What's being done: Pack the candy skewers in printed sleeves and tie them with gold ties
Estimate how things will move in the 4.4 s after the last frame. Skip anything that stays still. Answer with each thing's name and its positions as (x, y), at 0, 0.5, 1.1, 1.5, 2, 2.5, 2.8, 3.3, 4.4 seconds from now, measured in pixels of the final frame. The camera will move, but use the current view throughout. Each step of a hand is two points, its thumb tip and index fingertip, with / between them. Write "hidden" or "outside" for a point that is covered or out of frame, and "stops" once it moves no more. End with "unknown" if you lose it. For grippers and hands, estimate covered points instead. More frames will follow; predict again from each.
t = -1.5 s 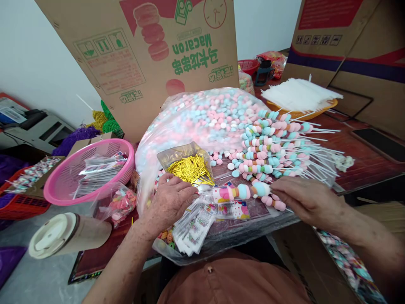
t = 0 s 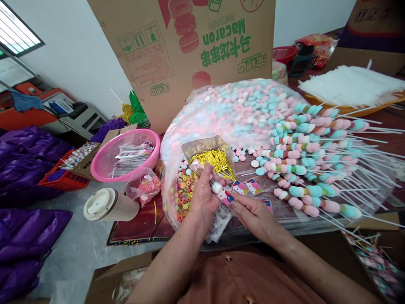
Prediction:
pastel candy skewer: (210, 180) (209, 183) (212, 210) (211, 228) (203, 243) (214, 233) (202, 229) (184, 223) (195, 237)
clear printed sleeve: (214, 184) (211, 184) (216, 209) (211, 228) (203, 243) (214, 233) (202, 229) (184, 223) (195, 237)
gold twist tie: hidden hidden hidden hidden hidden hidden hidden (191, 199) (199, 205)
left hand: (209, 161)/(213, 169) (231, 194)/(237, 202) (217, 211)/(219, 210) (219, 206)/(221, 217) (226, 224)/(218, 238) (210, 227)/(213, 222) (189, 219)/(193, 219) (188, 199)/(189, 198) (199, 209)/(199, 213)
right hand: (231, 202)/(238, 217) (233, 197)/(235, 209) (234, 201)/(242, 210) (217, 203)/(220, 212) (222, 218)/(209, 214) (222, 226)/(222, 232) (209, 196)/(211, 207) (198, 192)/(194, 195) (200, 209)/(208, 217)

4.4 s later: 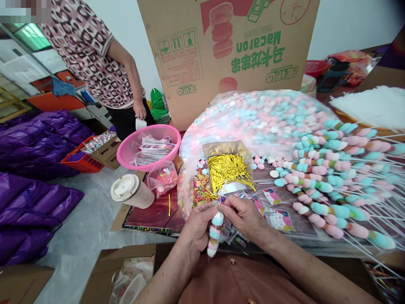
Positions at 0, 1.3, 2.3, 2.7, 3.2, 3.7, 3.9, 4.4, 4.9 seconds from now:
pastel candy skewer: (215, 232) (222, 182) hidden hidden hidden hidden hidden hidden hidden
clear printed sleeve: (215, 232) (222, 182) hidden hidden hidden hidden hidden hidden hidden
pastel candy skewer: (339, 211) (339, 211) (339, 211) (339, 211) (339, 211) (339, 205) (347, 198) (303, 205) (276, 202)
clear printed sleeve: hidden hidden (250, 201) (235, 186) (270, 204) (268, 198) (265, 198) (265, 199) (269, 193)
left hand: (221, 206)/(219, 210) (224, 204)/(227, 194) (244, 207)/(242, 204) (237, 194)/(234, 190) (271, 211)/(264, 210) (256, 200)/(260, 203) (254, 199)/(259, 201) (250, 197)/(254, 198) (267, 192)/(260, 179)
right hand: (221, 206)/(229, 216) (217, 212)/(222, 220) (330, 226)/(322, 214) (240, 189)/(244, 195) (276, 202)/(278, 212) (382, 207)/(369, 204) (389, 205)/(365, 198) (344, 213)/(328, 201) (310, 218)/(296, 218)

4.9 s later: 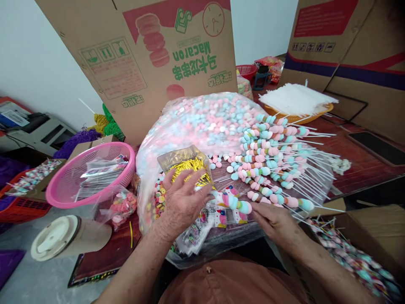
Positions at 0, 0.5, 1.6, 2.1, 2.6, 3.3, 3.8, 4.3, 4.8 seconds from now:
pastel candy skewer: (230, 202) (193, 194) (200, 210) (195, 234) (194, 255) (170, 246) (170, 243) (171, 242) (166, 244)
clear printed sleeve: (214, 200) (193, 194) (202, 211) (193, 235) (193, 256) (166, 247) (164, 245) (166, 244) (159, 247)
left hand: (212, 200)/(206, 188) (201, 184)/(204, 193) (204, 218)/(201, 210) (213, 219)/(211, 227) (218, 240)/(214, 249) (169, 224)/(173, 223) (168, 217)/(168, 217) (170, 213)/(170, 214) (161, 219)/(161, 218)
right hand: (253, 212)/(245, 215) (212, 220)/(216, 236) (225, 204)/(226, 213) (207, 208)/(208, 216) (219, 234)/(214, 236) (201, 187)/(203, 191) (197, 182)/(198, 186) (199, 185)/(198, 188) (192, 178)/(191, 181)

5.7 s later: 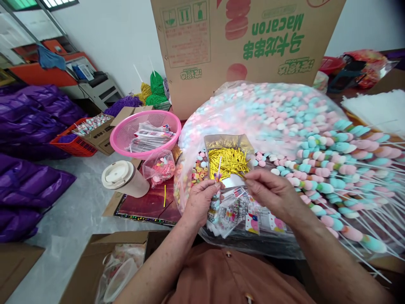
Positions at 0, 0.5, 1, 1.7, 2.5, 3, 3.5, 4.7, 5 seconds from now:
pastel candy skewer: (213, 208) (220, 214) (221, 221) (233, 188) hidden hidden hidden hidden hidden
clear printed sleeve: (213, 208) (220, 214) (221, 221) (233, 189) hidden hidden hidden hidden hidden
gold twist tie: (240, 177) (222, 188) (227, 194) hidden hidden hidden hidden hidden hidden
clear printed sleeve: hidden hidden hidden hidden hidden hidden (261, 206) (265, 209) (271, 211)
left hand: (223, 186)/(222, 186) (223, 191)/(224, 201) (229, 194)/(221, 189) (199, 175)/(234, 188) unknown
right hand: (240, 187)/(234, 186) (229, 192)/(227, 169) (228, 197)/(232, 208) (229, 202)/(232, 215) (267, 225)/(275, 236) (303, 244)/(292, 237) outside (269, 212)/(269, 218) (279, 217)/(277, 222)

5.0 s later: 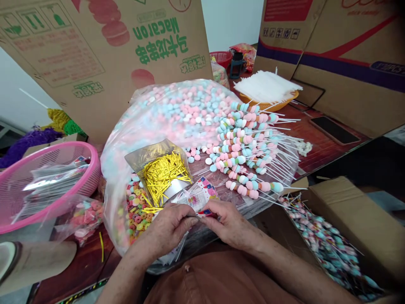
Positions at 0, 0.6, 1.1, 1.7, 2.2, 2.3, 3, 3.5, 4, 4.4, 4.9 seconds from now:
pastel candy skewer: (265, 186) (265, 187) (236, 193) (229, 203) (224, 210) (223, 210) (225, 206) (223, 205) (222, 207) (213, 213) (188, 208)
clear printed sleeve: (199, 214) (186, 207) (182, 205) (178, 210) (180, 210) (181, 210) (180, 208) (179, 206) (181, 208) (180, 214) (165, 201)
left hand: (195, 221)/(196, 224) (176, 209)/(179, 210) (167, 220)/(174, 213) (162, 217)/(167, 216) (165, 215)/(168, 216) (168, 214)/(169, 215) (165, 211)/(166, 214) (162, 208)/(163, 214) (161, 209)/(163, 219) (173, 207)/(170, 212) (133, 179)/(158, 172)
right hand: (204, 217)/(205, 223) (294, 188)/(289, 189) (278, 205)/(266, 199) (265, 209)/(253, 203) (262, 215)/(251, 210) (261, 216)/(250, 210) (259, 217)/(249, 214) (255, 218)/(247, 213) (258, 219)/(247, 214) (248, 217)/(238, 218) (214, 220)/(213, 230)

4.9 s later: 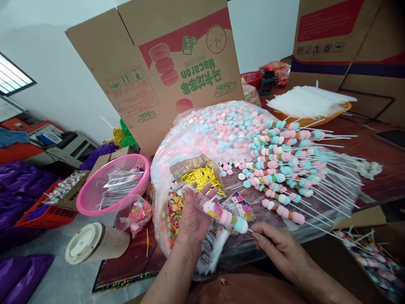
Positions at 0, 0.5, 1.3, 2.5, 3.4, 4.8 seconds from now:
pastel candy skewer: (225, 218) (214, 209) (203, 202) (208, 235) (195, 272) hidden
clear printed sleeve: (210, 207) (205, 203) (203, 202) (210, 233) (195, 272) hidden
left hand: (187, 185)/(203, 181) (190, 186)/(199, 184) (207, 194)/(216, 207) (216, 228)/(221, 231) (215, 245)/(215, 254) unknown
right hand: (254, 233)/(253, 245) (237, 227)/(235, 236) (227, 224)/(223, 232) (223, 217)/(222, 219) (218, 240)/(208, 243) (187, 222)/(179, 222)

